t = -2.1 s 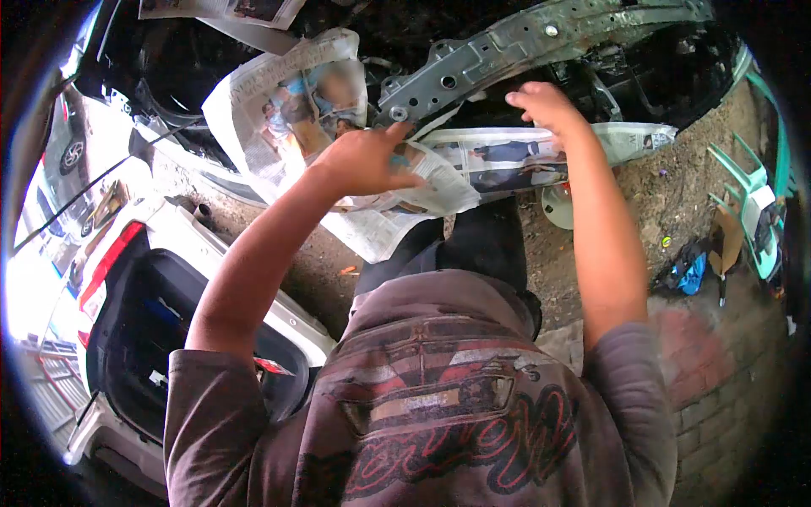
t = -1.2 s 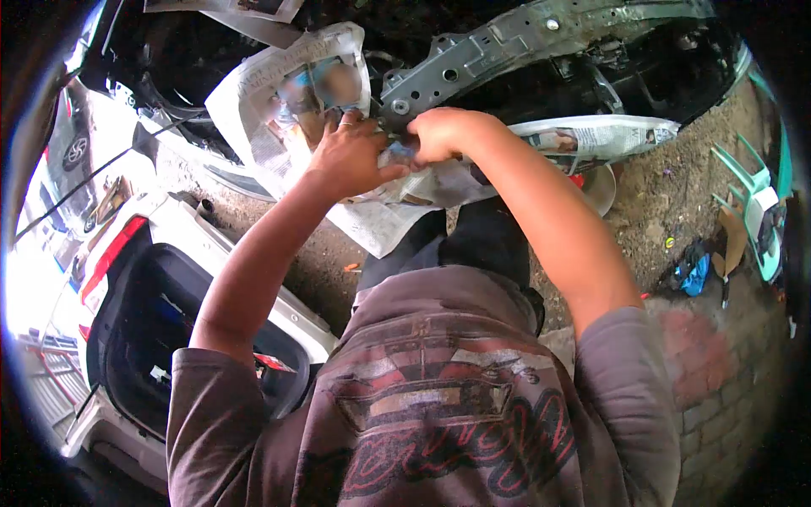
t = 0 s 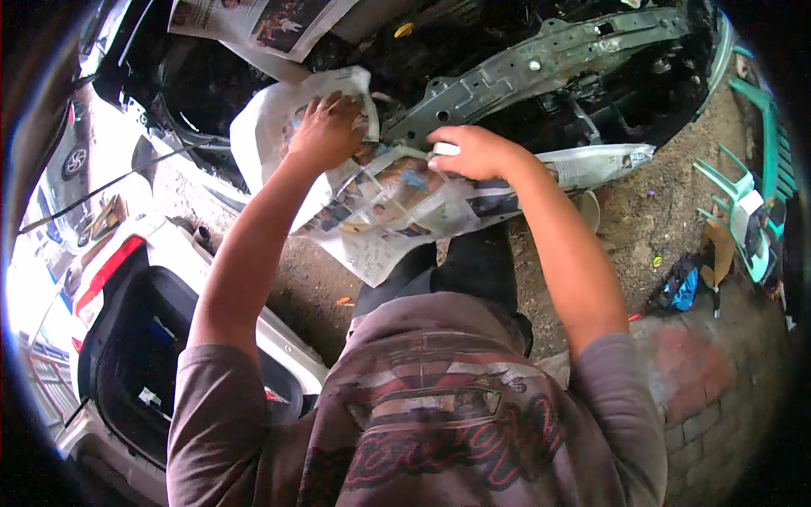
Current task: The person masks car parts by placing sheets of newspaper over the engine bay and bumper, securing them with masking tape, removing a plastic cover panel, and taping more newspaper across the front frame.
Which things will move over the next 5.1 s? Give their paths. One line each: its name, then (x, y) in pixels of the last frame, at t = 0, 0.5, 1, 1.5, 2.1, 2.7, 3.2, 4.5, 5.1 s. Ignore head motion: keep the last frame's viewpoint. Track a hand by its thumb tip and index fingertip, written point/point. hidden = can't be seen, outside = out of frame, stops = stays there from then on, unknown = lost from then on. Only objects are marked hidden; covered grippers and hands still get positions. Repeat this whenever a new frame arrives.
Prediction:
crumpled newspaper sheet: (345, 177) (332, 170) (328, 174) (327, 175) (333, 175) (335, 175) (334, 178) (331, 183) (334, 192)
roll of masking tape: (446, 150) (456, 145) (486, 145) (460, 151) hidden hidden hidden hidden hidden
left hand: (361, 128)/(359, 104) (394, 185)/(384, 155) (397, 206)/(379, 174) (392, 216)/(373, 166) (384, 209)/(369, 166) (384, 204)/(371, 160) (379, 201)/(367, 163) (379, 196)/(367, 175) (372, 173)/(368, 138)
right hand: (436, 168)/(432, 143) (446, 182)/(427, 171) (477, 144)/(463, 140) (428, 175)/(426, 164) (429, 190)/(405, 178) (424, 193)/(385, 173) (420, 198)/(390, 176) (424, 197)/(422, 190) (424, 199)/(400, 184)

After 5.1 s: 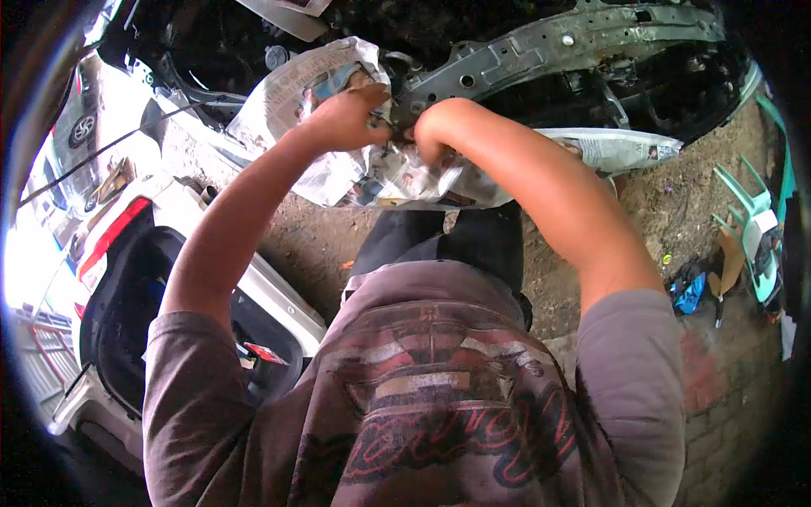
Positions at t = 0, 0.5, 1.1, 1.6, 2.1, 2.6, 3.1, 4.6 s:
crumpled newspaper sheet: (345, 152) (353, 141) (359, 141) (363, 141) (365, 133) (364, 136) (394, 153) (376, 155)
roll of masking tape: hidden hidden hidden (483, 108) (601, 104) (657, 223) (604, 271) (590, 322)
left hand: (386, 134)/(385, 98) (390, 89)/(389, 69) (394, 96)/(398, 75) (405, 117)/(396, 80) (459, 184)/(454, 135) (450, 166)/(449, 109) (541, 220)/(559, 169) outside
right hand: (440, 165)/(416, 148) (443, 165)/(410, 136) (443, 166)/(418, 133) (482, 121)/(460, 104) (596, 124)/(580, 82) (656, 249)/(671, 197) (602, 286)/(603, 255) (601, 344)/(601, 301)

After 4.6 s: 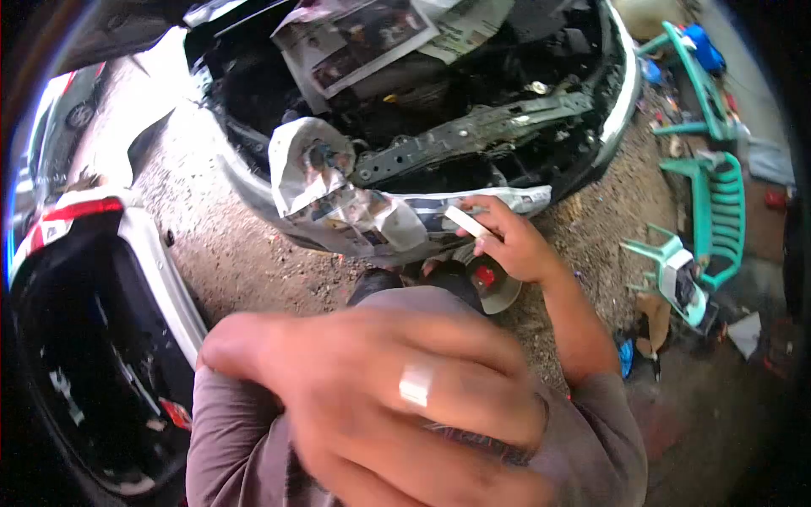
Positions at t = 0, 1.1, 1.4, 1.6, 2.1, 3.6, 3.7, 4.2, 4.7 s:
roll of masking tape: (466, 223) (463, 188) (465, 189) (463, 194) (484, 173) (444, 160) (438, 153) hidden hidden
newspaper sheet with group photos: (352, 43) (352, 43) (352, 43) (352, 43) (352, 43) (320, 139) (317, 129) (447, 105) (453, 85)
left hand: (464, 423)/(523, 388) (456, 200)/(449, 191) (456, 196)/(450, 187) (458, 200)/(450, 195) (413, 92)/(397, 65) (259, 26)/(285, 30) (304, 12)/(325, 15) (506, 129)/(465, 47) (509, 118)/(470, 64)
right hand: (481, 241)/(467, 207) (464, 211)/(459, 163) (467, 208)/(462, 161) (464, 213)/(459, 167) (478, 190)/(478, 154) (439, 299)/(414, 184) (436, 260)/(413, 184) (502, 105)/(484, 95) (510, 76)/(490, 80)

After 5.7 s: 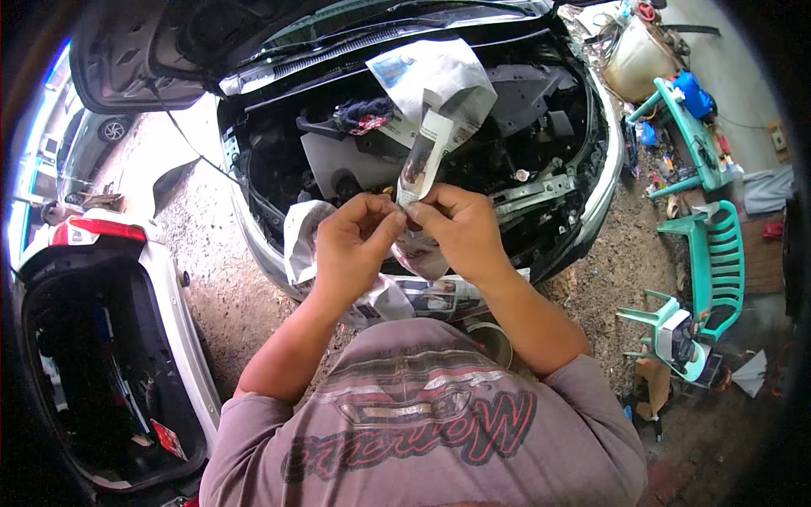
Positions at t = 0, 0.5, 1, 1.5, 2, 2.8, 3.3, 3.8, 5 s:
roll of masking tape: hidden hidden hidden hidden (421, 199) hidden hidden hidden (594, 50)
newspaper sheet with group photos: (418, 180) (407, 188) (409, 190) (411, 189) (408, 189) (416, 192) (409, 167) (554, 194) (495, 136)
left hand: (401, 220)/(396, 213) (391, 223)/(395, 221) (395, 221)/(398, 225) (401, 222)/(406, 225) (396, 225)/(400, 228) (406, 225)/(409, 224) (223, 193)/(230, 189) (410, 98)/(391, 37) (561, 37)/(543, 33)
right hand: (412, 211)/(408, 207) (410, 221)/(406, 219) (413, 218)/(408, 217) (414, 219)/(411, 218) (414, 228)/(408, 224) (431, 221)/(427, 225) (591, 178)/(579, 158) (776, 238)/(756, 155) (595, 94)/(593, 90)

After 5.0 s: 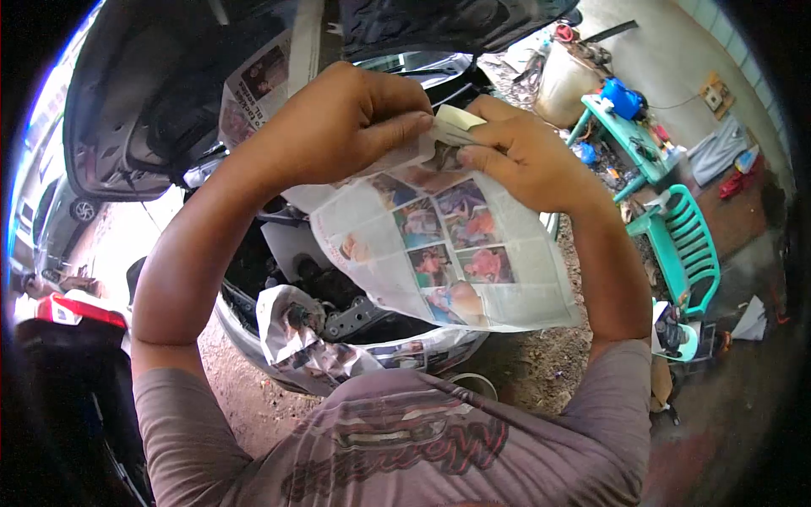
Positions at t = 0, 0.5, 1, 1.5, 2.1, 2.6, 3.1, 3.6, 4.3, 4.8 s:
roll of masking tape: (459, 120) (409, 80) (429, 75) hidden hidden hidden hidden hidden hidden (435, 275)
newspaper sheet with group photos: (405, 209) (378, 203) (359, 211) (257, 233) (224, 249) (152, 273) (195, 341) (184, 356) (257, 344) (350, 267)
torn newspaper half with yellow advert: hidden hidden hidden (473, 202) (472, 172) (545, 140) (496, 102) (330, 174) (331, 227) (331, 227)
left hand: (421, 126)/(412, 124) (382, 102)/(372, 111) (385, 100)/(374, 87) (263, 169)/(288, 117) (141, 171)/(142, 155) (95, 320)/(92, 316) (93, 345)/(91, 339) (101, 355)/(94, 350) (154, 306)/(152, 293) (267, 283)/(266, 284)
right hand: (462, 158)/(467, 152) (415, 116)/(424, 112) (434, 103)/(438, 105) (498, 162)/(490, 148) (588, 122)/(577, 122) (638, 148)/(628, 143) (523, 69)/(526, 62) (318, 161)/(329, 143) (391, 308)/(380, 283) (424, 265)/(425, 259)

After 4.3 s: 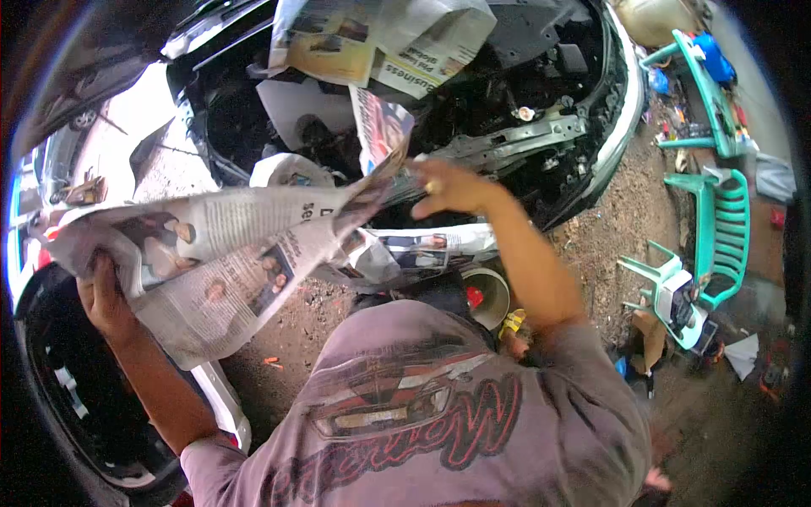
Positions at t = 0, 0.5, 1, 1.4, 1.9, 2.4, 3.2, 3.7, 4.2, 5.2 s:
newspaper sheet with group photos: (234, 260) (369, 139) (377, 112) (380, 122) (384, 122) (385, 137) (387, 132) (383, 135) (374, 129) (384, 141)
left hand: (101, 255)/(99, 234) (256, 162)/(257, 162) (293, 137)/(292, 133) (295, 146)/(292, 148) (300, 144)/(295, 140) (315, 161)/(309, 158) (320, 169)/(316, 165) (320, 178)/(314, 165) (317, 170)/(314, 158) (312, 158)/(313, 155)
right hand: (418, 207)/(409, 167) (471, 150)/(472, 141) (477, 122)/(483, 111) (480, 120)/(487, 116) (481, 116)/(489, 114) (484, 118)/(489, 115) (485, 118)/(493, 116) (476, 127)/(481, 122) (463, 123)/(475, 120) (467, 132)/(480, 124)

